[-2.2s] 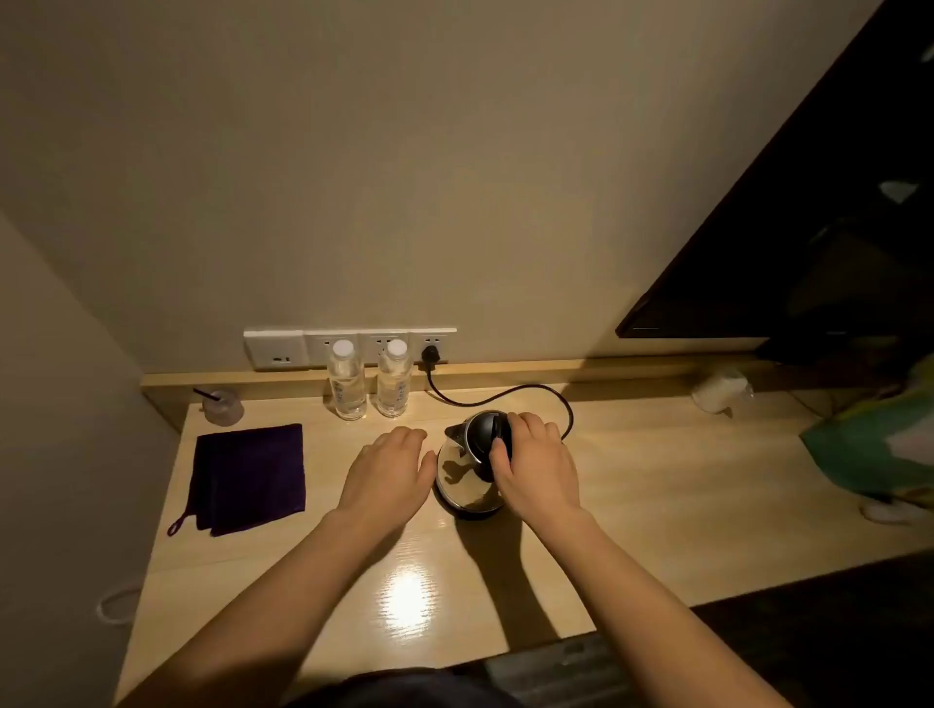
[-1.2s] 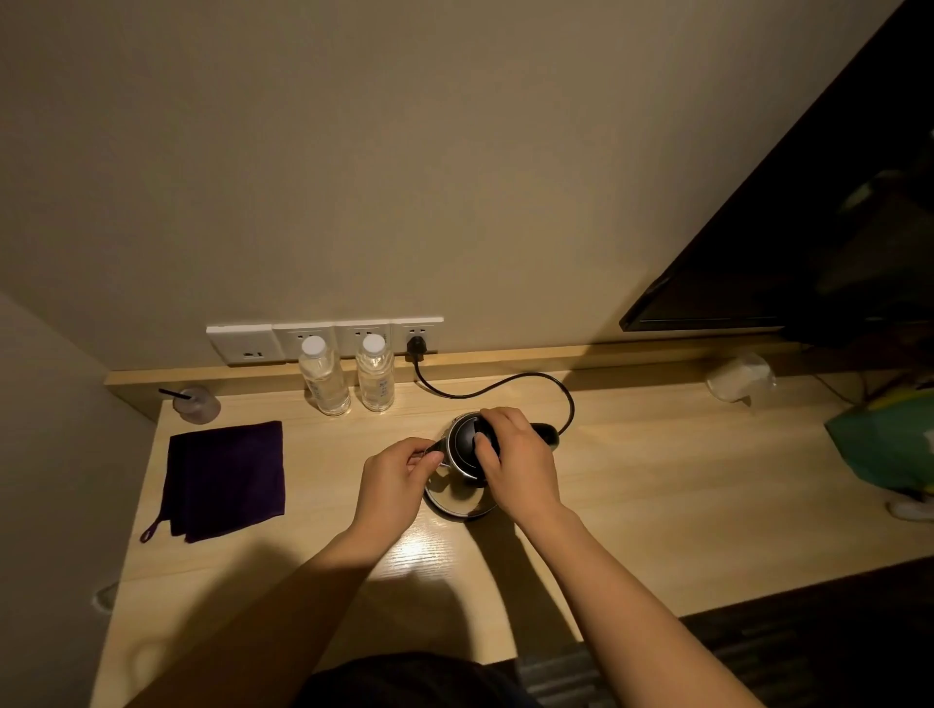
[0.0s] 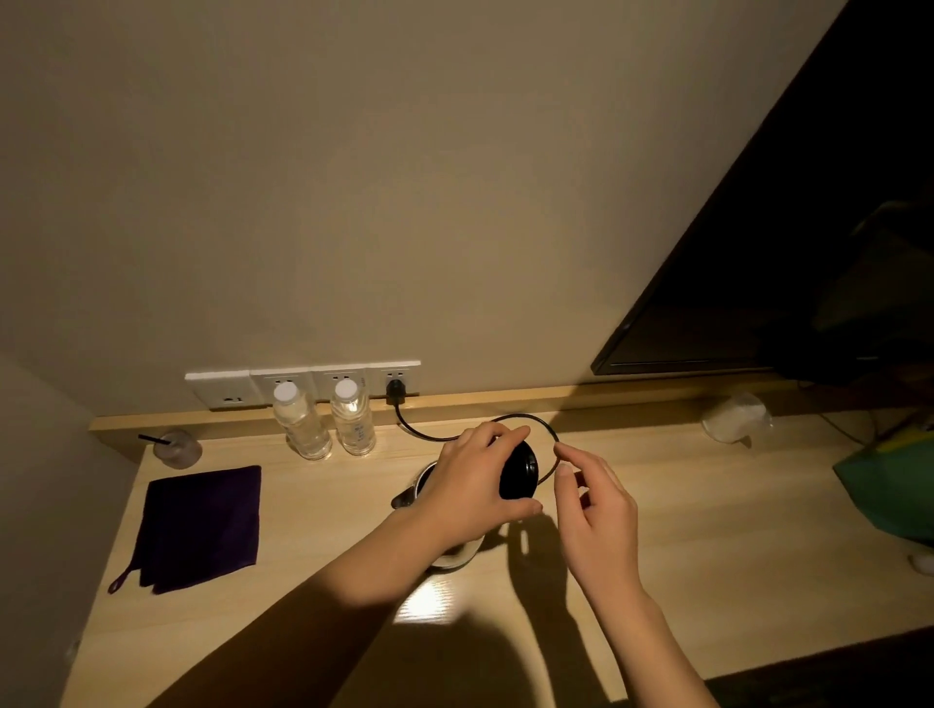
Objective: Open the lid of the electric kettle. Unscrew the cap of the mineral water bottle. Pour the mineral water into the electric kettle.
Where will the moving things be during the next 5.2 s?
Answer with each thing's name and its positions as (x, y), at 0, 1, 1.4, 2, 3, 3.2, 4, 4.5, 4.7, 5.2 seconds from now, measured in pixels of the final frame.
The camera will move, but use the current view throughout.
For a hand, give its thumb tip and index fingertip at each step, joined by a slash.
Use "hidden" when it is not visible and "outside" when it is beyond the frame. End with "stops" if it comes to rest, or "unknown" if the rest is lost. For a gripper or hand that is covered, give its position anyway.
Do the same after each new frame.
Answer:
clear plastic water bottle: (302, 425) (296, 443) (275, 491) (285, 500) (299, 497) (300, 496) (313, 493) (290, 501) (297, 491) (323, 503)
white bottle cap: (286, 391) (278, 407) (256, 436) (258, 463) (245, 456) (219, 457) (227, 502) stops
left hand: (541, 503)/(525, 421) (271, 409)/(268, 398) (260, 443)/(247, 432) (244, 467)/(275, 448) (242, 470)/(256, 438) (217, 477)/(209, 447) (229, 500)/(211, 465) (254, 490)/(289, 433) (265, 478)/(299, 436) (314, 493)/(339, 455)
right hand: (566, 467)/(553, 444) (258, 457)/(287, 412) (241, 486)/(267, 455) (247, 503)/(280, 449) (246, 510)/(278, 461) (247, 510)/(284, 458) (254, 505)/(299, 455) (252, 495)/(287, 445) (253, 492)/(290, 440) (354, 564)/(394, 535)

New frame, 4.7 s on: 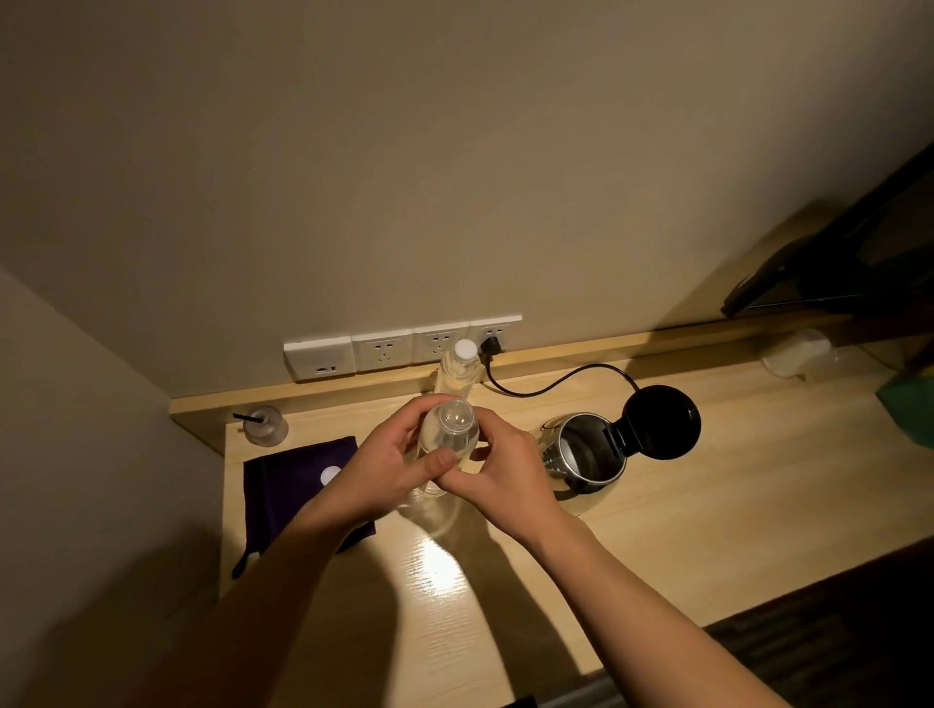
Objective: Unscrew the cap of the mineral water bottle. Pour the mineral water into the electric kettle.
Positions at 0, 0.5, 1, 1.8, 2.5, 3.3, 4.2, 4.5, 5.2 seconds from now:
clear plastic water bottle: (441, 458) (481, 469) (535, 494) (542, 490) (524, 474) (513, 466) (511, 463) (505, 460) (505, 458)
left hand: (465, 447)/(460, 401) (507, 458)/(503, 417) (565, 483)/(559, 456) (581, 458)/(570, 462) (584, 443)/(551, 451) (583, 439)/(541, 453) (593, 441)/(539, 451) (590, 441)/(535, 448) (594, 441)/(532, 447)
right hand: (431, 463)/(444, 406) (531, 523)/(552, 492) (579, 528)/(615, 497) stops

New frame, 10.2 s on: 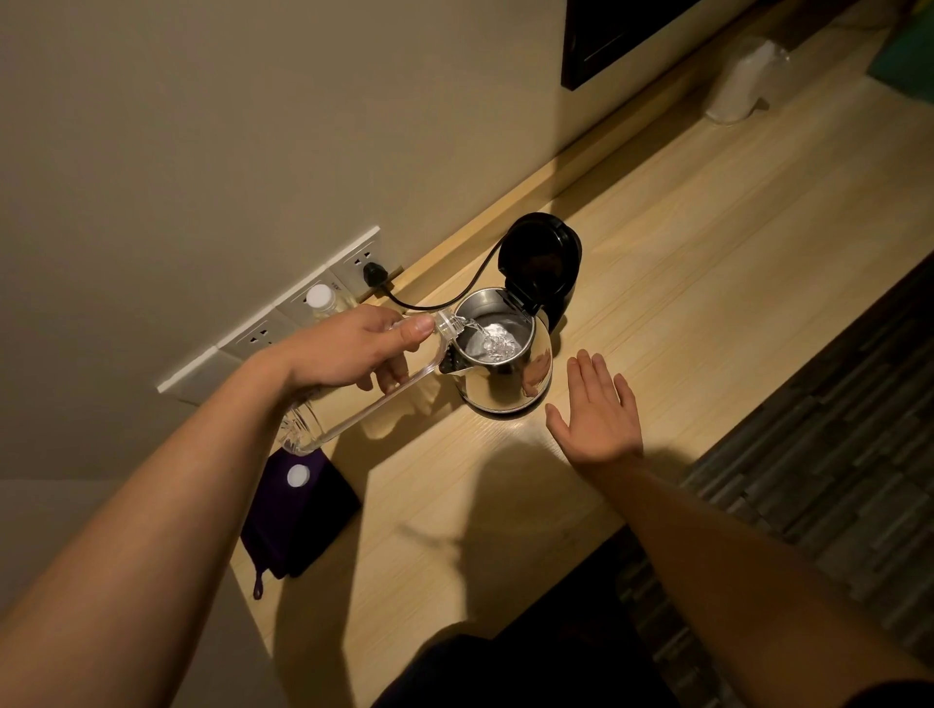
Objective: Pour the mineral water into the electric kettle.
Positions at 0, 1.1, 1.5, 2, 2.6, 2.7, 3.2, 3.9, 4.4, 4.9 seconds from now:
clear plastic water bottle: (363, 387) (362, 383) (362, 383) (360, 381) (361, 376) (361, 376) (359, 373) (359, 366) (360, 361) (371, 348)
left hand: (428, 318)/(417, 353) (428, 311)/(417, 347) (429, 311)/(418, 348) (429, 310)/(416, 345) (439, 305)/(415, 346) (438, 305)/(415, 345) (442, 305)/(414, 345) (441, 305)/(410, 342) (448, 307)/(413, 342) (467, 307)/(416, 337)

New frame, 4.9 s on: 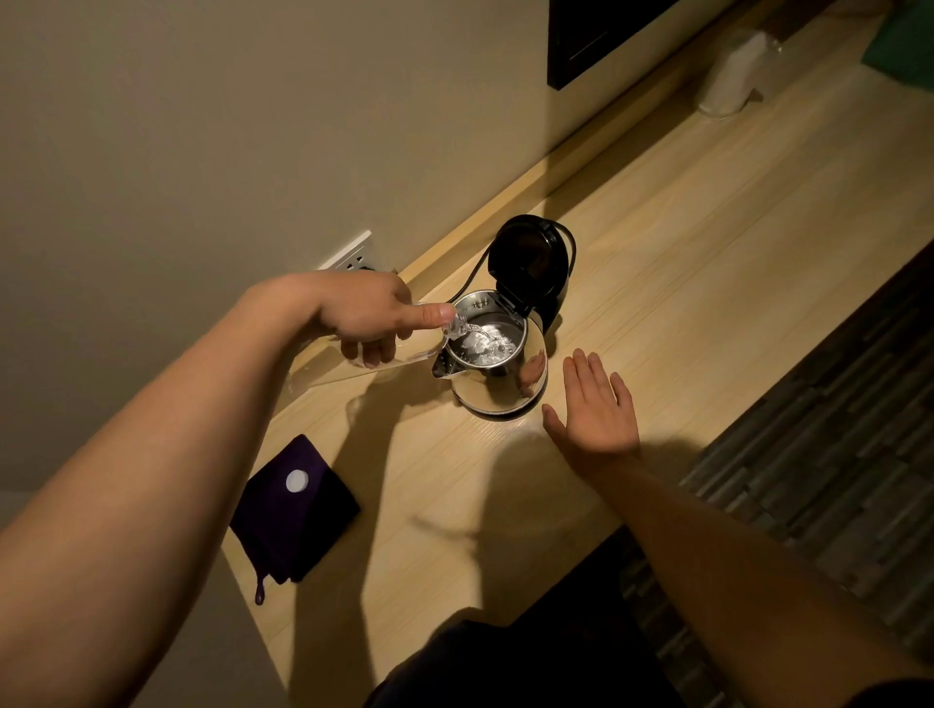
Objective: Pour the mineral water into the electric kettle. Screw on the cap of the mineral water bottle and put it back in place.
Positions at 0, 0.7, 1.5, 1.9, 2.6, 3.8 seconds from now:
clear plastic water bottle: (362, 355) (384, 323) (393, 328) (376, 369) (292, 446) (285, 450)
white bottle cap: (296, 480) (296, 480) (296, 480) (296, 480) (296, 480) (192, 432)
left hand: (457, 311)/(408, 342) (480, 313)/(409, 323) (490, 309)/(422, 326) (409, 297)/(413, 321) (293, 430)/(273, 404) (173, 433)/(162, 426)
right hand: (549, 404)/(574, 361) (550, 402)/(576, 361) (548, 402)/(579, 360) (568, 386)/(579, 356) (290, 473)/(284, 385) (258, 461)/(261, 394)

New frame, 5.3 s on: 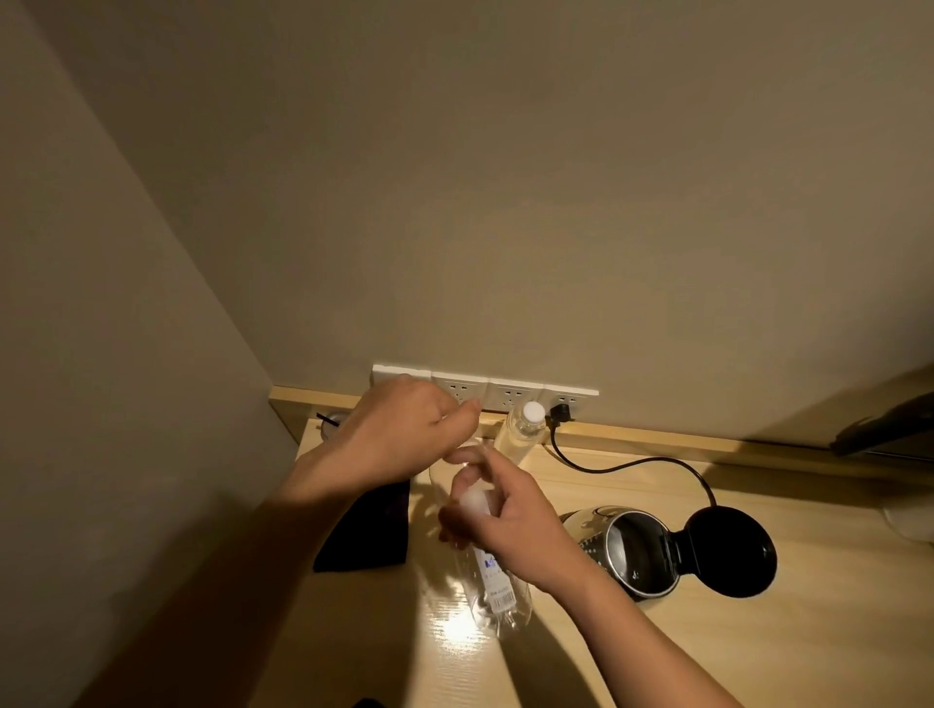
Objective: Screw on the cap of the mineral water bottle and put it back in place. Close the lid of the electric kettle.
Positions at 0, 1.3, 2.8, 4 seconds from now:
black hinged kettle lid: (730, 550) (730, 550) (730, 551) (638, 549)
clear plastic water bottle: (485, 545) (454, 420) (466, 434) (466, 434)
left hand: (476, 397)/(418, 430) (464, 453)/(469, 403) (613, 534)/(618, 525) (618, 540)/(603, 516)
right hand: (439, 511)/(443, 464) (466, 414)/(474, 398) (778, 543)/(748, 521) (640, 583)/(664, 512)

